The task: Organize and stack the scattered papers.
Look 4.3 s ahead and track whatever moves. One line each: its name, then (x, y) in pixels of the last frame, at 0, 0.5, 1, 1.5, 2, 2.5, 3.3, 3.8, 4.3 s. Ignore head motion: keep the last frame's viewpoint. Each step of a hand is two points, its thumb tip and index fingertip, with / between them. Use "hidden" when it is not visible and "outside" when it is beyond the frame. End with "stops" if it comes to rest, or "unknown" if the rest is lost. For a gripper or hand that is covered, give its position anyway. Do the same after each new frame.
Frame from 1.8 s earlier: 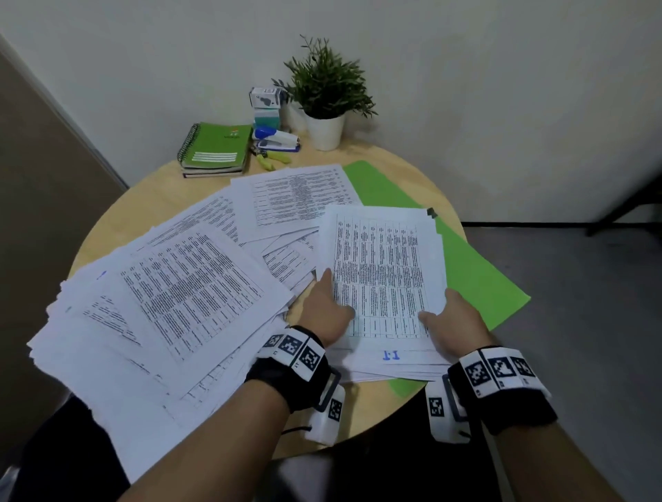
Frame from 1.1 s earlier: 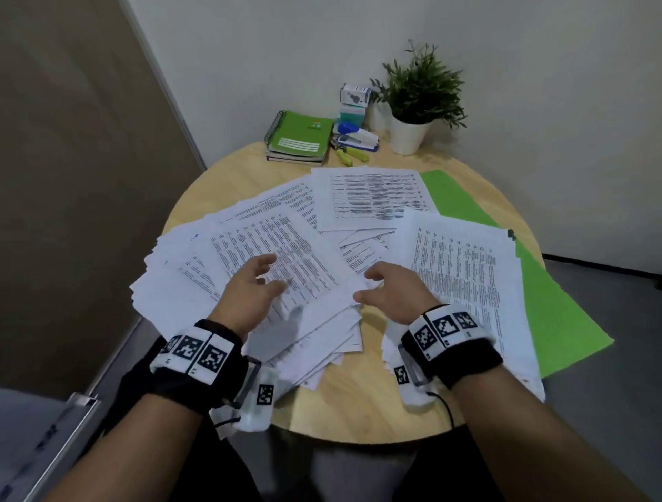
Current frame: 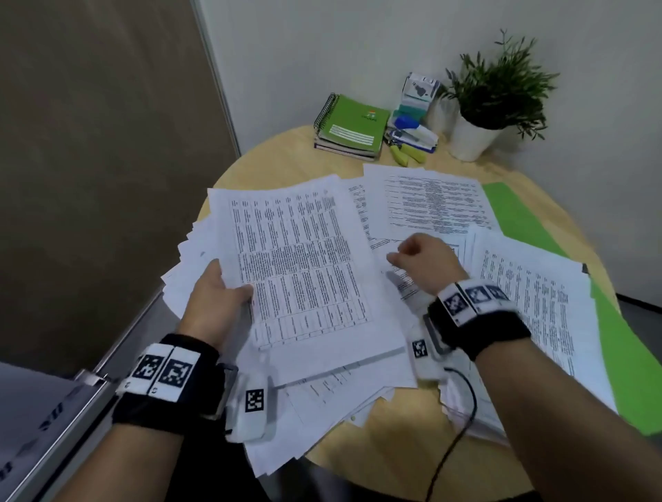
bunch of unmarked printed table sheets: (295, 269) (293, 279) (298, 283) (291, 277) (296, 288) (298, 296) (306, 288) (321, 293) (269, 298)
left hand: (250, 292)/(252, 263) (250, 298)/(247, 275) (248, 303)/(246, 271) (227, 298)/(240, 255) (225, 253)/(257, 282) (261, 295)/(237, 254) (247, 285)/(254, 258) (257, 281)/(254, 255) (213, 298)/(221, 270)
right hand: (388, 254)/(398, 253) (368, 240)/(383, 243) (364, 264)/(377, 257) (397, 248)/(383, 245) (352, 319)/(331, 323) (384, 250)/(417, 236) (440, 235)/(431, 224) (406, 222)/(392, 207) (363, 305)/(396, 277)

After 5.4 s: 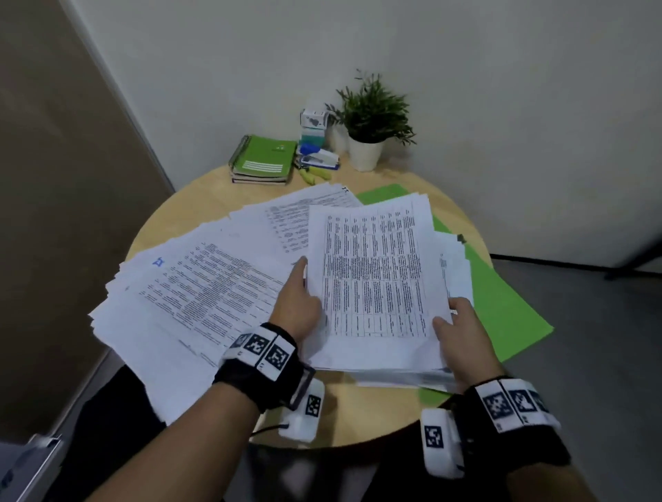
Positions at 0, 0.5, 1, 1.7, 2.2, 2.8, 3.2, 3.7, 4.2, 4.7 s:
bunch of unmarked printed table sheets: (374, 274) (411, 296) (409, 279) stops
printed sheets with blue star-like mark: (202, 290) (202, 290) (202, 290) (199, 280) (169, 310) (168, 303) (177, 310) (179, 305) (184, 311) (192, 352)
printed sheets with small black I.T. corner mark: (295, 217) (295, 217) (295, 217) (295, 217) (295, 217) (295, 217) (295, 217) (304, 205) (313, 194) (255, 218)
left hand: (313, 297)/(307, 253) (357, 305)/(342, 271) (215, 294)/(206, 274) (181, 303)/(158, 296) (139, 333)/(138, 305) (149, 332)/(148, 306) (150, 336)/(144, 303) (160, 326)/(153, 297) (159, 332)/(154, 301) (165, 313)/(180, 308)
right hand: (441, 317)/(439, 304) (443, 316)/(457, 307) (285, 280)/(297, 266) (303, 285)/(295, 283) (285, 298)/(299, 276) (294, 276)/(286, 272) (263, 281)/(273, 292) unknown

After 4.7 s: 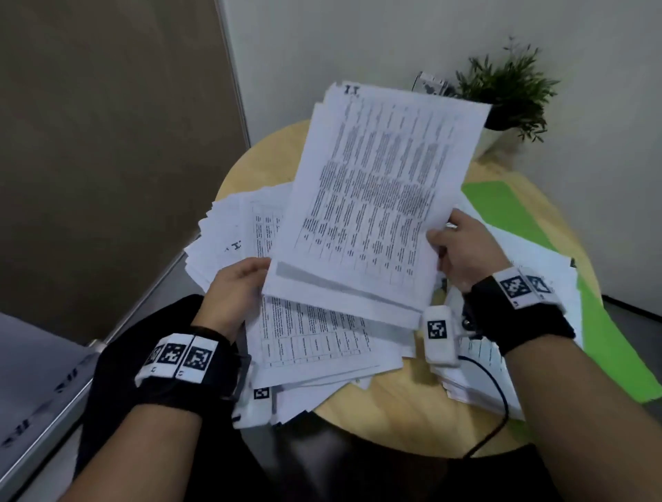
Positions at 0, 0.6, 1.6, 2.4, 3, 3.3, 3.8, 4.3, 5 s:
printed sheets with blue star-like mark: (305, 326) (271, 271) hidden hidden hidden hidden hidden hidden hidden
printed sheets with small black I.T. corner mark: (381, 191) (347, 253) (431, 251) (536, 318) (537, 312) stops
printed sheets with bold black I.T. corner mark: hidden hidden hidden (329, 301) (329, 301) (320, 288) (323, 239) (282, 225) (303, 232)
left hand: (266, 272)/(280, 269) (264, 264)/(267, 279) (349, 271)/(344, 214) (491, 332)/(468, 286) (315, 256)/(322, 238) (280, 262)/(283, 244) (279, 258)/(274, 247) (236, 261)/(237, 228) (248, 262)/(252, 236)
right hand: (427, 239)/(418, 216) (396, 261)/(397, 267) (473, 287)/(473, 266) (568, 356)/(593, 349) (396, 299)/(408, 280) (362, 306)/(386, 280) (394, 272)/(386, 261) (355, 325)/(375, 298) (385, 256)/(381, 264)

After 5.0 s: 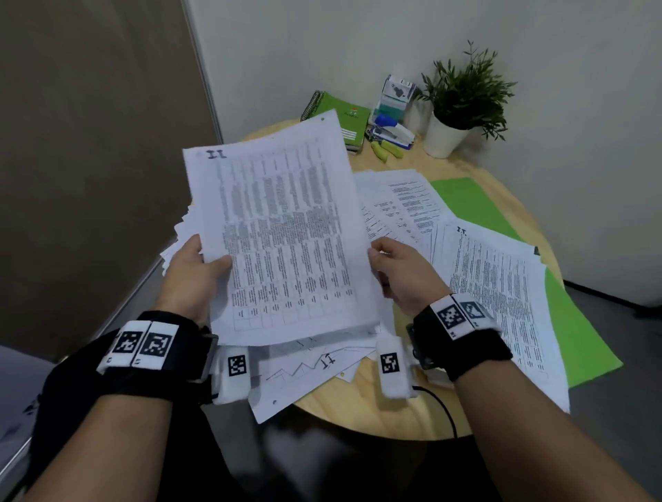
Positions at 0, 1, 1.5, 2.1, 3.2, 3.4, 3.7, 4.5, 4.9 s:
printed sheets with bold black I.T. corner mark: (281, 230) (277, 226) (292, 240) (262, 229) (326, 237) (354, 252) (369, 254) (462, 260) (502, 308)
single printed table sheet: hidden (386, 241) (404, 249) (326, 226) hidden hidden hidden hidden hidden
left hand: (228, 262)/(230, 237) (226, 256)/(227, 226) (236, 260)/(245, 236) (215, 253)/(216, 229) (262, 260)/(272, 234) (291, 269)/(299, 242) (309, 267)/(315, 251) (401, 261)/(404, 241) (465, 302)/(441, 262)
right hand: (363, 251)/(359, 258) (382, 275)/(405, 270) (423, 253)/(420, 242) (364, 228)/(367, 238) (437, 255)/(435, 244) (437, 258)/(436, 252) (431, 257)/(436, 259) (506, 283)/(511, 271) (540, 320)/(550, 325)

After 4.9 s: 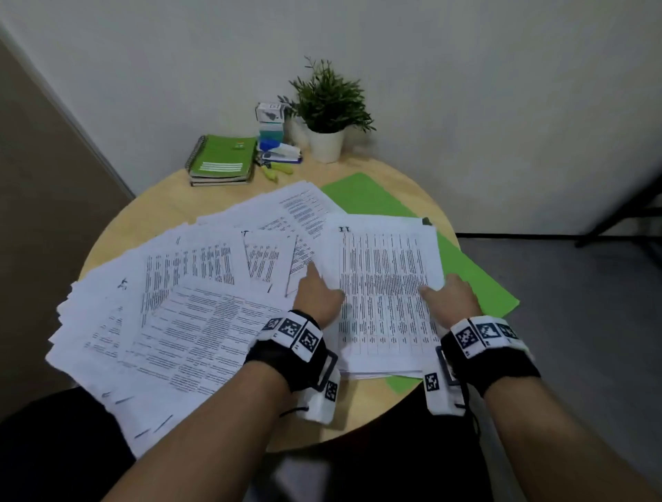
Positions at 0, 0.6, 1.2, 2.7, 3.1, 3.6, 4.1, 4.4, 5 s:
printed sheets with black IT mark at the bottom: (202, 342) (202, 342) (202, 342) (92, 278) (88, 284) (104, 296) (94, 268) (102, 290) (118, 290)
left hand: (339, 293)/(316, 262) (286, 282)/(287, 259) (145, 304)/(143, 287) (61, 311)/(64, 290) (48, 325)/(51, 307) (58, 333)/(56, 305) (58, 321)/(58, 296) (51, 328)/(37, 310) (64, 323)/(65, 301)
right hand: (421, 287)/(438, 288) (369, 278)/(382, 266) (276, 309)/(284, 292) (235, 261)/(224, 254) (213, 264)/(216, 270) (237, 296)/(242, 277) (211, 260)/(205, 255) (214, 275)/(222, 279) (242, 277)/(243, 262)

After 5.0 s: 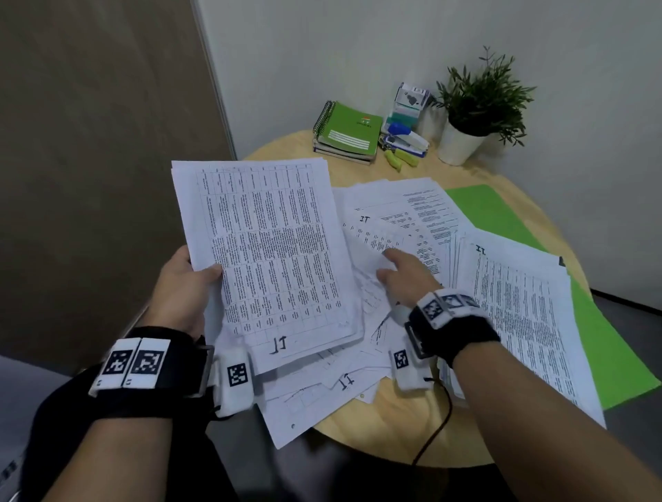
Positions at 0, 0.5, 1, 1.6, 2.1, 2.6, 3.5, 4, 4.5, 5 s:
printed sheets with black IT mark at the bottom: (271, 248) (361, 253) (520, 302) (521, 315) stops
printed sheets with IT mark at top centre: (372, 243) (372, 243) (372, 243) (372, 243) (372, 243) (368, 275) (292, 249) (308, 237) (272, 236) (282, 236)
loose printed table sheet: hidden hidden hidden hidden hidden hidden (364, 251) (364, 251) (364, 251) (381, 247)
left hand: (219, 266)/(219, 244) (302, 268)/(304, 245) (459, 302)/(453, 259) (478, 305)/(458, 263) (320, 249)/(325, 228) (282, 252)/(286, 234) (245, 246)/(244, 219) (252, 246)/(255, 218) (225, 238)/(226, 210) (233, 240)/(238, 214)
right hand: (382, 269)/(379, 252) (462, 278)/(434, 281) (592, 352)/(590, 340) (565, 342)/(585, 332) (406, 283)/(426, 276) (434, 275)/(431, 274) (380, 297)/(410, 282) (397, 245)/(394, 236) (349, 284)/(393, 272) (426, 267)/(421, 263)

